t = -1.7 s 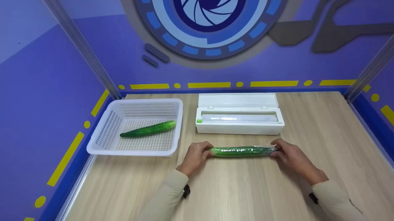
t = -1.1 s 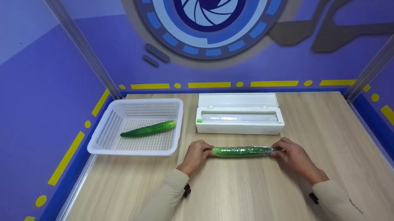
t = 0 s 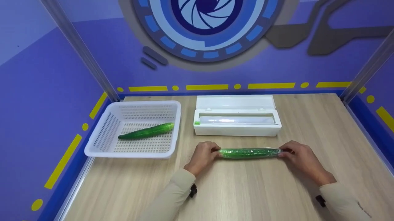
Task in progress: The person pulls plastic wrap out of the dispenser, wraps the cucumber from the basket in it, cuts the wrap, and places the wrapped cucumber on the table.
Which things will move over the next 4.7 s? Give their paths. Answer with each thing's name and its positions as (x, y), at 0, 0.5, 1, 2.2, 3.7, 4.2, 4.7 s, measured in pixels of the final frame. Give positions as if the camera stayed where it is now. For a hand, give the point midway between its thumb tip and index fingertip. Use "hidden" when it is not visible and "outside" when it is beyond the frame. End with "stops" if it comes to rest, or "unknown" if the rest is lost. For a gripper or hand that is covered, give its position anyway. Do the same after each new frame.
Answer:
plastic-wrapped cucumber: (249, 153) (258, 152) (264, 151) (281, 148) (305, 145) (309, 145) (313, 145)
left hand: (223, 154) (233, 154) (238, 154) (255, 152) (274, 148) (279, 148) (282, 148)
right hand: (280, 155) (289, 153) (295, 151) (312, 147) (339, 145) (345, 144) (349, 145)

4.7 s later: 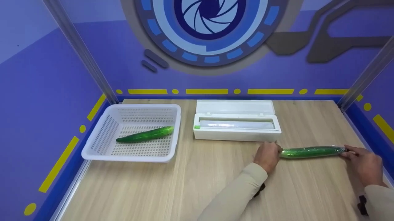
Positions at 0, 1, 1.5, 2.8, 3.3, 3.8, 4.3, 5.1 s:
left hand: (282, 154) (274, 152) (240, 140) (208, 128) (207, 126) (207, 122) (209, 123) (211, 122)
right hand: (347, 152) (334, 142) (295, 132) (264, 132) (266, 126) (267, 124) (267, 126) (271, 122)

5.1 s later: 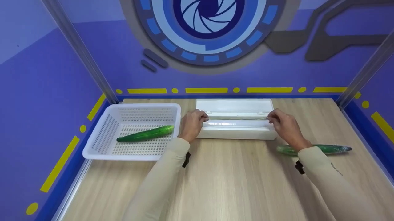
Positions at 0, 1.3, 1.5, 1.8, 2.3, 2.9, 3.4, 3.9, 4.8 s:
clear plastic wrap sheet: (237, 122) (239, 115) (240, 114) (241, 112) (241, 114) (243, 127) (243, 143) (244, 142) (239, 160)
left hand: (210, 120) (209, 112) (209, 110) (208, 107) (208, 110) (209, 135) (211, 158) (210, 158) (209, 183)
right hand: (271, 120) (279, 110) (280, 108) (282, 105) (287, 110) (289, 133) (287, 154) (292, 154) (277, 181)

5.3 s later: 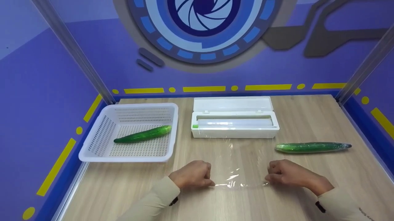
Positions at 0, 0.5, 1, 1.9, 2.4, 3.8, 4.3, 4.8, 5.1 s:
clear plastic wrap sheet: (238, 161) (239, 162) (239, 163) (237, 163) (237, 163) (237, 163) (235, 162) (230, 165) (230, 165)
left hand: (212, 185) (210, 186) (209, 188) (215, 172) (205, 129) (200, 124) stops
right hand: (273, 182) (272, 186) (269, 182) (269, 182) (268, 181) (269, 181) (268, 179) (238, 150) (224, 134)

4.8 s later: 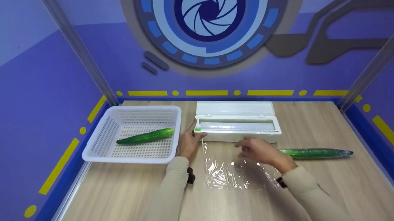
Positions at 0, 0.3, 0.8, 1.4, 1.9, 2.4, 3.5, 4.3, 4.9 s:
green slide cutter: (198, 129) (198, 129) (198, 129) (198, 129) (198, 129) (199, 129) (208, 129) (215, 129) (218, 130)
right hand: (240, 154) (226, 138) (213, 129) (201, 131) (204, 132) (204, 132) (210, 132) (218, 132) (221, 132)

